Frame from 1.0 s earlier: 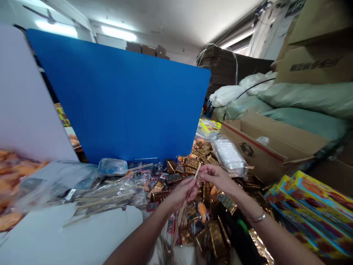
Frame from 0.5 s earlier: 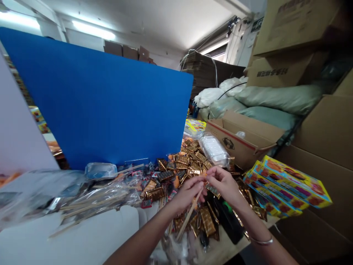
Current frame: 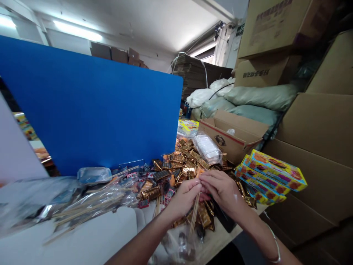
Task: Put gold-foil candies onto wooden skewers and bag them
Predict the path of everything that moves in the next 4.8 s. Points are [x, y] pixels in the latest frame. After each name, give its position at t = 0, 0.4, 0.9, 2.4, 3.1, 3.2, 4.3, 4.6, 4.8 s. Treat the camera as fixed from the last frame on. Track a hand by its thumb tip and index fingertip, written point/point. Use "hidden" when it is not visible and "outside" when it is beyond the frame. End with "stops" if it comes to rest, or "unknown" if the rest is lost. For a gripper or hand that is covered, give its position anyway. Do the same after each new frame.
clear bag of wooden skewers: [195, 208] [200, 214] [201, 222] [189, 214] [99, 208] [97, 211] hidden hidden hidden
clear plastic bag: hidden hidden hidden hidden hidden hidden [184, 251] [174, 231] [153, 222]
left hand: [206, 185]/[211, 193] [206, 194]/[206, 206] [215, 212]/[214, 207] [221, 219]/[216, 214] [122, 199]/[123, 199] [130, 201]/[131, 202] [192, 235]/[188, 237] [176, 211]/[172, 219] [164, 199]/[165, 204]
right hand: [204, 183]/[198, 182] [217, 185]/[217, 190] [215, 185]/[214, 187] unknown

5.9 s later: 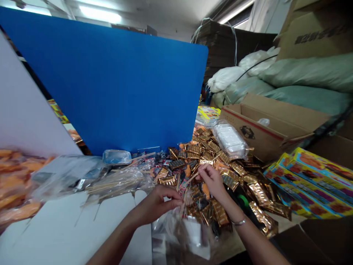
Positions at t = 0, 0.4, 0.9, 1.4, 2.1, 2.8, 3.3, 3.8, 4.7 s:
clear plastic bag: [178, 219] [172, 220] [172, 214] [160, 203] [159, 202] [153, 210] [165, 205] [162, 217] [160, 232]
small bunch of wooden skewers: [202, 169] [235, 182] [220, 178] [178, 197] [217, 166] [158, 206] [165, 205] [156, 223] [149, 245]
left hand: [183, 202]/[184, 207] [182, 199]/[184, 202] [180, 197]/[182, 199] [162, 189]/[162, 195] [161, 189]/[162, 193] [162, 192]/[164, 197] [167, 225]/[176, 182] [168, 201]/[176, 183] [168, 199]/[173, 211]
right hand: [201, 170]/[200, 171] [237, 181]/[235, 180] [207, 184]/[205, 183] [183, 190]/[182, 190] [202, 177]/[204, 175] [175, 190]/[166, 178] [178, 172]/[178, 177] [172, 177]/[174, 182] [173, 196]/[170, 205]

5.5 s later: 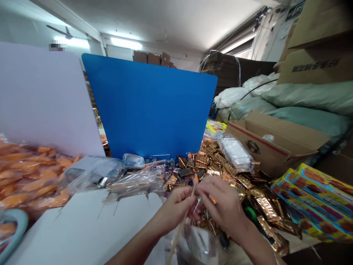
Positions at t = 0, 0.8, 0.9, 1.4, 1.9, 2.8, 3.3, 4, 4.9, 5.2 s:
clear plastic bag: [186, 215] [161, 188] [144, 182] hidden hidden hidden hidden hidden hidden hidden
small bunch of wooden skewers: [181, 225] [159, 189] [141, 183] hidden hidden hidden hidden hidden hidden hidden
clear plastic bag: hidden hidden hidden hidden [194, 243] [201, 237] [202, 225] [201, 223] [194, 220] [195, 219]
small bunch of wooden skewers: hidden hidden hidden hidden [187, 196] [194, 190] [245, 175] [240, 187] [227, 192] [218, 200]
left hand: [203, 198]/[201, 203] [185, 185]/[184, 189] [169, 177]/[168, 180] [191, 205]/[188, 203] [195, 230]/[196, 230] [206, 225]/[205, 229] [206, 209]/[202, 211] [206, 206]/[204, 217] [205, 201]/[200, 214] [206, 205]/[205, 217]
right hand: [204, 189]/[198, 189] [201, 187]/[199, 190] [206, 197]/[204, 200] [222, 231]/[220, 235] [192, 197]/[192, 201] [192, 189]/[194, 194] [241, 174]/[241, 176] [241, 184]/[239, 186] [225, 193]/[224, 193] [211, 204]/[209, 206]

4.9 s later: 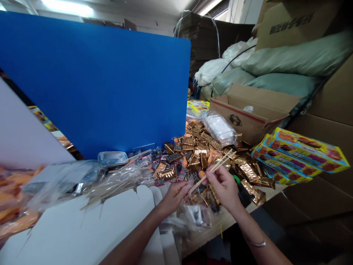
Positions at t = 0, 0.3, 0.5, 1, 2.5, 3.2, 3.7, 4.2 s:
clear plastic bag: [182, 205] [182, 205] [182, 205] [179, 199] [176, 205] [182, 203] [188, 210] [185, 209]
small bunch of wooden skewers: [211, 172] [202, 181] [198, 185] [185, 181] [174, 208] [178, 208] [185, 212] [184, 214]
left hand: [191, 185]/[188, 197] [192, 189]/[193, 199] [195, 197]/[196, 198] [186, 183]/[196, 185] [186, 180]/[187, 188] [189, 184]/[191, 197] [192, 192]/[191, 205] [197, 191]/[196, 194]
right hand: [209, 173]/[207, 174] [196, 187]/[194, 188] [195, 185]/[193, 181] [192, 168]/[188, 162] [184, 179]/[184, 186] [187, 185]/[185, 193] [196, 188]/[195, 193] [195, 177]/[194, 179]

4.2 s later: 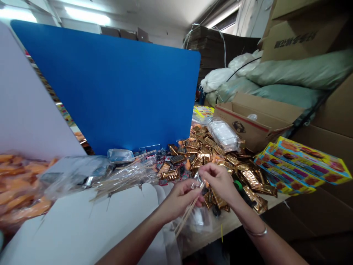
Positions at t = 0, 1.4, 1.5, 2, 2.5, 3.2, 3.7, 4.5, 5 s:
clear plastic bag: [191, 205] [125, 184] [122, 183] [120, 184] [120, 184] [120, 184] [120, 184] hidden hidden
small bunch of wooden skewers: [190, 209] [123, 186] [120, 185] [119, 186] [119, 186] [119, 186] [119, 186] hidden hidden
clear plastic bag: hidden hidden hidden [193, 219] [192, 218] [194, 216] [194, 210] [192, 204] [187, 204]
small bunch of wooden skewers: hidden hidden hidden hidden [182, 177] [190, 172] [220, 164] [229, 175] [209, 186]
right hand: [201, 177]/[200, 178] [204, 195]/[201, 196] [208, 199]/[205, 200] [184, 185]/[185, 189] [176, 178]/[179, 183] [187, 172]/[190, 176] [212, 167]/[212, 170] [226, 173]/[225, 176] [205, 183]/[203, 184]

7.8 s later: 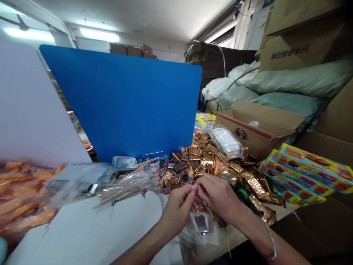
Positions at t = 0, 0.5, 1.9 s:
left hand: [197, 191]/[200, 200] [204, 195]/[204, 198] unknown
right hand: [206, 179]/[206, 185] [204, 178]/[203, 182] [215, 219]/[215, 222]

